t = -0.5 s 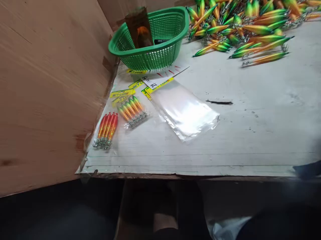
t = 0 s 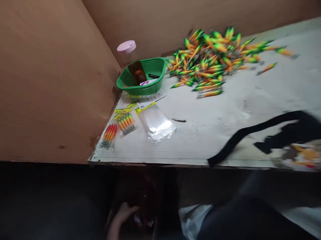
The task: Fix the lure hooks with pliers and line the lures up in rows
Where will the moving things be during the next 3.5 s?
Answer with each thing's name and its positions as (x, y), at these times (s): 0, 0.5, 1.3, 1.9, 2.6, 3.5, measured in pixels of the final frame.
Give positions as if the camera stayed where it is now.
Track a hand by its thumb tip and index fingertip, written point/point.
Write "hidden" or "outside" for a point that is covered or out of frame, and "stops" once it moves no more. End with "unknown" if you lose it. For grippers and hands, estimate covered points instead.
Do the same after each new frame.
black mesh waist bag: hidden outside (303, 149) (314, 149) outside (313, 136)
black USB cable: hidden hidden outside hidden (309, 167) (320, 160)

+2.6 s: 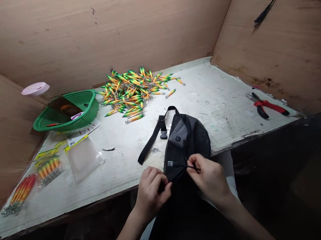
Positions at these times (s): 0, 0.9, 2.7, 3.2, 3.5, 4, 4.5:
black mesh waist bag: (186, 148) (184, 142) (204, 135) (205, 136) (206, 136) (207, 136) (197, 140)
black USB cable: (182, 165) (184, 159) (198, 149) (209, 145) (209, 145) (205, 142) (202, 138)
left hand: (167, 179)/(167, 186) (158, 136)/(167, 138) (196, 127)/(189, 130) unknown
right hand: (188, 169)/(187, 172) (186, 159)/(185, 162) (202, 145)/(193, 143) (214, 151)/(209, 161) (210, 145)/(207, 159) (205, 144)/(201, 154) (203, 134)/(203, 143)

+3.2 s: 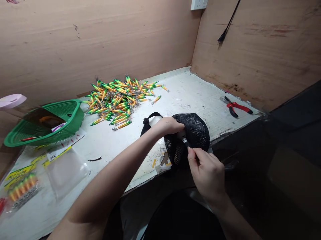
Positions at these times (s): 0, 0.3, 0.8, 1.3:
black mesh waist bag: (187, 137) (187, 137) (188, 137) (180, 141)
black USB cable: (188, 145) (189, 145) (185, 142) (184, 139)
right hand: (191, 149)/(189, 159) (189, 145)/(188, 158) (185, 144)/(184, 153) (184, 135)/(185, 144)

